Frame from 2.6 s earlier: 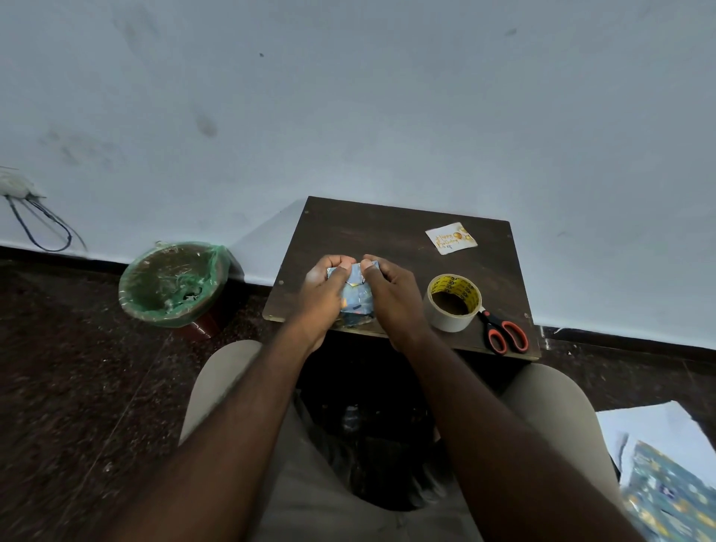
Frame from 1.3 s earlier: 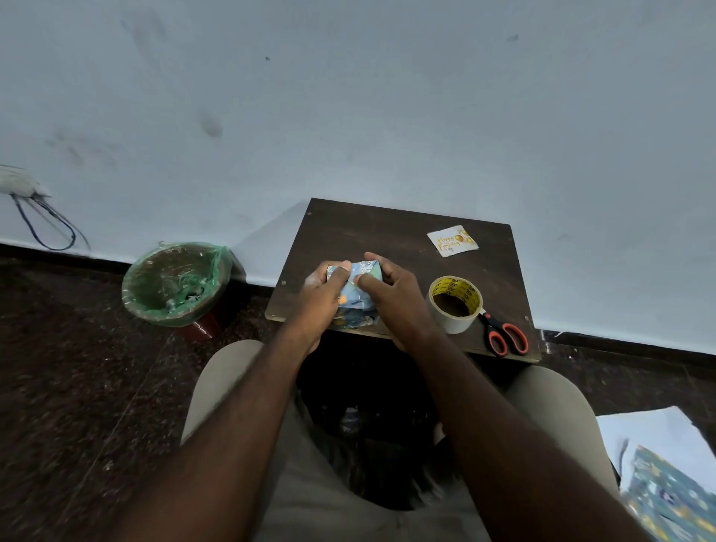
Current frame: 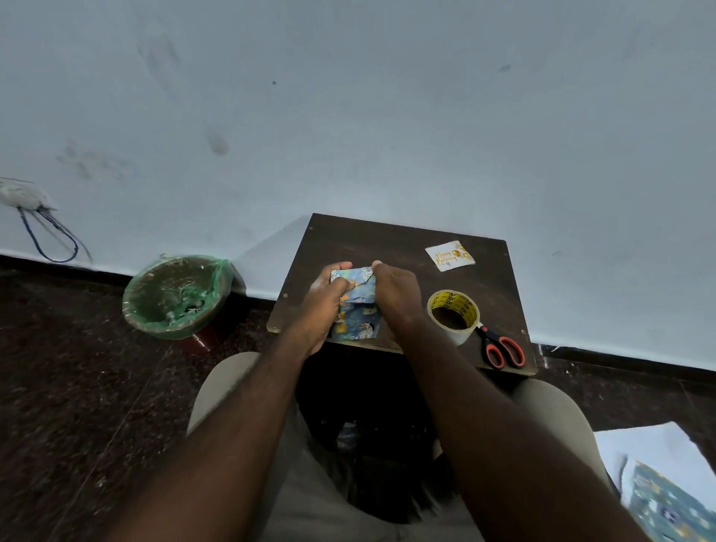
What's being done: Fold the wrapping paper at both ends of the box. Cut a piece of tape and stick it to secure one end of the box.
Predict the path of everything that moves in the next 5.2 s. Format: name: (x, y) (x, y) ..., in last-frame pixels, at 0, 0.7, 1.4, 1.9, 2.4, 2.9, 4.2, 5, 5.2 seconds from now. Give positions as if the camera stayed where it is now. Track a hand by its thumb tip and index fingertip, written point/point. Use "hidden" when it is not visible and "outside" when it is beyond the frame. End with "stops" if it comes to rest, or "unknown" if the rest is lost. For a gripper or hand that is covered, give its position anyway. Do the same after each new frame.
tape roll with yellow core: (453, 315) (453, 315) (458, 308) (443, 341) (439, 349) (439, 349) (435, 394) (441, 393) (452, 390)
left hand: (348, 284)/(354, 268) (354, 262)/(359, 250) (431, 318)/(431, 316) (436, 333)/(414, 298) (432, 337)/(423, 304) (435, 350)/(425, 306) (448, 364)/(450, 358) (458, 378)/(449, 361) (465, 378)/(456, 353)
right hand: (372, 264)/(360, 285) (410, 278)/(402, 296) (420, 328)/(427, 296) (442, 330)/(438, 314) (438, 334)/(433, 325) (440, 339)/(434, 329) (448, 355)/(435, 347) (466, 338)/(471, 315) (476, 331)/(483, 304)

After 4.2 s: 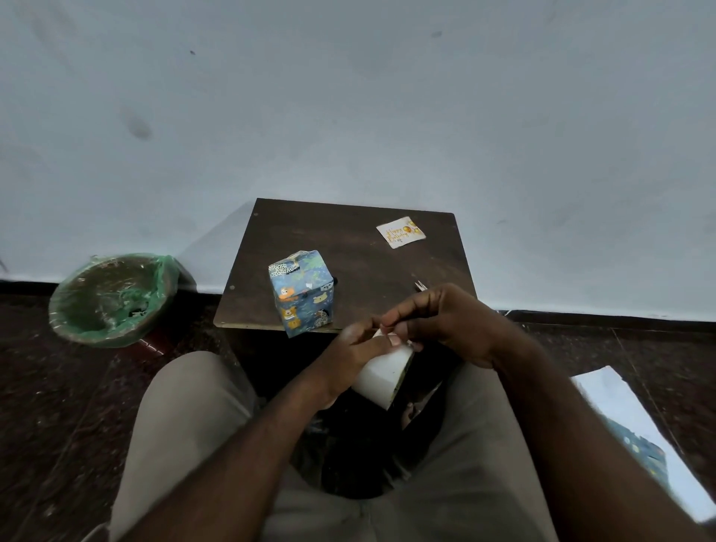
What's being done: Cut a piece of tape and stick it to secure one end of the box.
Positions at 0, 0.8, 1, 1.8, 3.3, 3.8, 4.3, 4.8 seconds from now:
tape roll with yellow core: (384, 371) (389, 369) (398, 366) (443, 430) (399, 370) (396, 367) (381, 376) (377, 380)
scissors with red and black handles: (421, 286) (421, 286) (421, 286) (421, 286) (421, 286) (421, 286) (441, 308) (430, 295)
left hand: (400, 339)/(403, 333) (408, 352)/(401, 336) (414, 350)/(407, 328) (457, 431)/(479, 342) (395, 330)/(398, 282) (390, 329)/(388, 285) (391, 334)/(397, 290) (382, 340)/(386, 300)
right hand: (400, 330)/(386, 324) (415, 312)/(418, 288) (424, 304)/(429, 277) (435, 334)/(419, 308) (394, 366)/(381, 322) (401, 360)/(386, 329) (447, 320)/(453, 314) (439, 313)/(430, 304)

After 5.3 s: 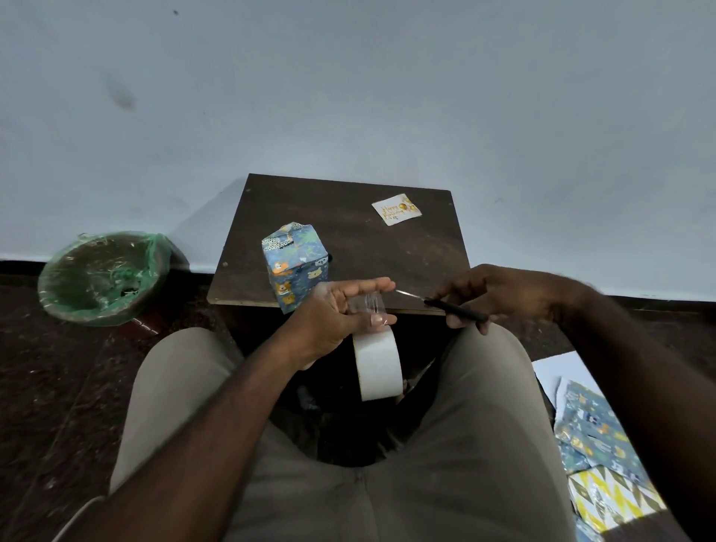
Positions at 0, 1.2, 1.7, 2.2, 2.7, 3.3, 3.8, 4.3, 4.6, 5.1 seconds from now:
tape roll with yellow core: (378, 364) (378, 399) (379, 404) (377, 402) (381, 371) (383, 349) (381, 316) (413, 293) (403, 279) (388, 267)
scissors with red and black handles: (445, 306) (434, 326) (433, 330) (430, 329) (445, 258) (416, 265) (434, 275) (452, 285) stops
piece of clear tape: hidden hidden hidden hidden (369, 290) (357, 281) hidden hidden hidden (357, 285)
left hand: (383, 323)/(390, 281) (396, 347)/(415, 311) (395, 353)/(416, 317) (394, 353)/(416, 315) (390, 334)/(387, 285) (392, 312)/(368, 265) (388, 295)/(378, 289) (372, 287)/(366, 277) (344, 262)/(367, 272) (316, 252)/(386, 269)
right hand: (451, 324)/(428, 308) (450, 338)/(418, 330) (450, 342)/(415, 331) (440, 344)/(414, 329) (447, 274)/(457, 263) (409, 266)/(420, 280) (394, 320)/(379, 266) (414, 289)/(406, 245) (395, 297)/(379, 260) (361, 271)/(362, 282)

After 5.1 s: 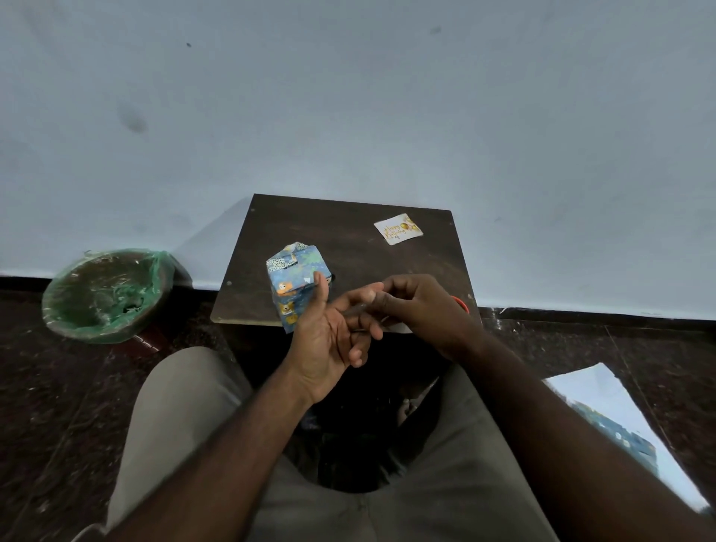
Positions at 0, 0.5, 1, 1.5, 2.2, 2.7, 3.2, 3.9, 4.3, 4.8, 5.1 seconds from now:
piece of clear tape: (360, 306) (367, 307) (374, 303) (373, 298) (345, 260) (335, 219) (321, 219) (318, 224) stops
left hand: (320, 274)/(389, 291) (302, 267)/(385, 286) (382, 316)/(379, 281) (362, 301)/(370, 289) (332, 264)/(335, 252) (271, 253)/(267, 233) (283, 268)/(294, 261) (288, 275)/(287, 256) (289, 280)/(288, 258) (286, 284)/(289, 262) (283, 273)/(285, 260)
right hand: (364, 292)/(364, 302) (378, 295)/(381, 303) (384, 294)/(372, 299) (370, 310)/(377, 291) (358, 248)/(353, 248) (340, 245)/(345, 223) (314, 249)/(330, 219) (300, 266)/(323, 224) (301, 258)/(325, 230) (298, 263)/(324, 232) (304, 245)/(323, 228)

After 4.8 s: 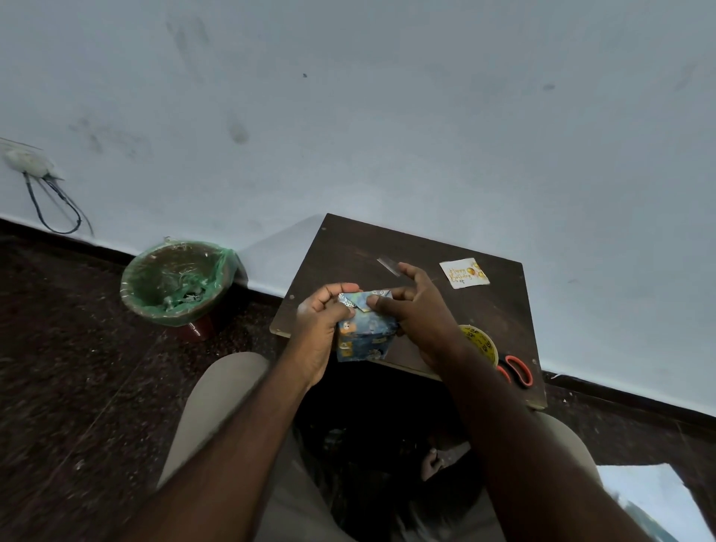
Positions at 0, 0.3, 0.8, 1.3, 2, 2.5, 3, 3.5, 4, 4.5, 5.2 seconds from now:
piece of clear tape: (389, 266) (391, 264) (388, 255) (393, 257) (374, 290) (365, 295) (363, 298) stops
left hand: (352, 314)/(360, 292) (351, 302)/(356, 290) (358, 293)/(354, 290) (350, 294)/(354, 297) (345, 301)/(362, 290) stops
right hand: (369, 296)/(396, 267) (379, 279)/(397, 264) (378, 298)/(397, 253) (380, 293)/(402, 255) (380, 272)/(379, 289) (376, 286)/(373, 290) (371, 288)/(377, 300) (383, 300)/(377, 303) (369, 292)/(382, 303) stops

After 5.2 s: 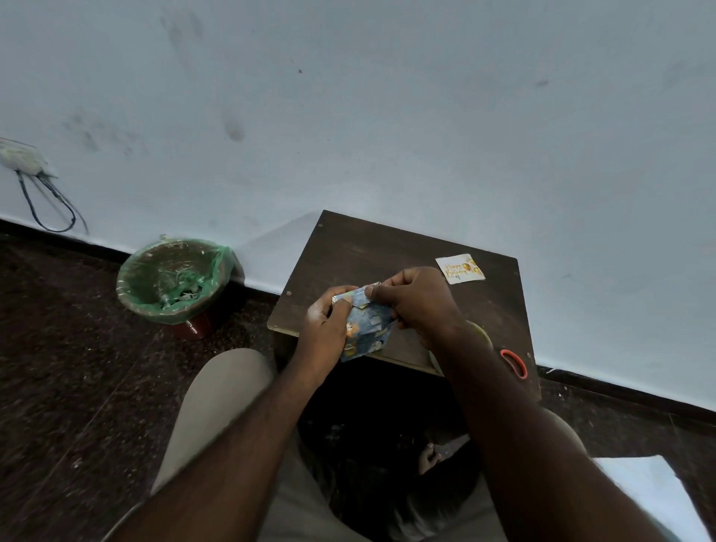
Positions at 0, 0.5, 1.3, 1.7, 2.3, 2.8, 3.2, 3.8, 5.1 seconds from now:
box wrapped in blue patterned paper: (365, 324) (366, 324) (363, 324) (362, 324) (363, 326) (361, 327) (362, 325) (364, 332) (393, 313)
left hand: (346, 298)/(361, 293) (359, 289)/(358, 305) (355, 292)/(356, 304) (355, 293)/(357, 305) (347, 287)/(362, 300) (346, 288)/(360, 301) (319, 280)/(347, 291) (342, 287)/(343, 294) (380, 340)/(364, 293)
right hand: (368, 291)/(381, 299) (365, 293)/(381, 298) (379, 292)/(388, 303) (379, 281)/(380, 295) (382, 292)/(383, 325) (372, 291)/(382, 323) (394, 283)/(390, 319) (382, 355)/(366, 311) (411, 331)/(417, 287)

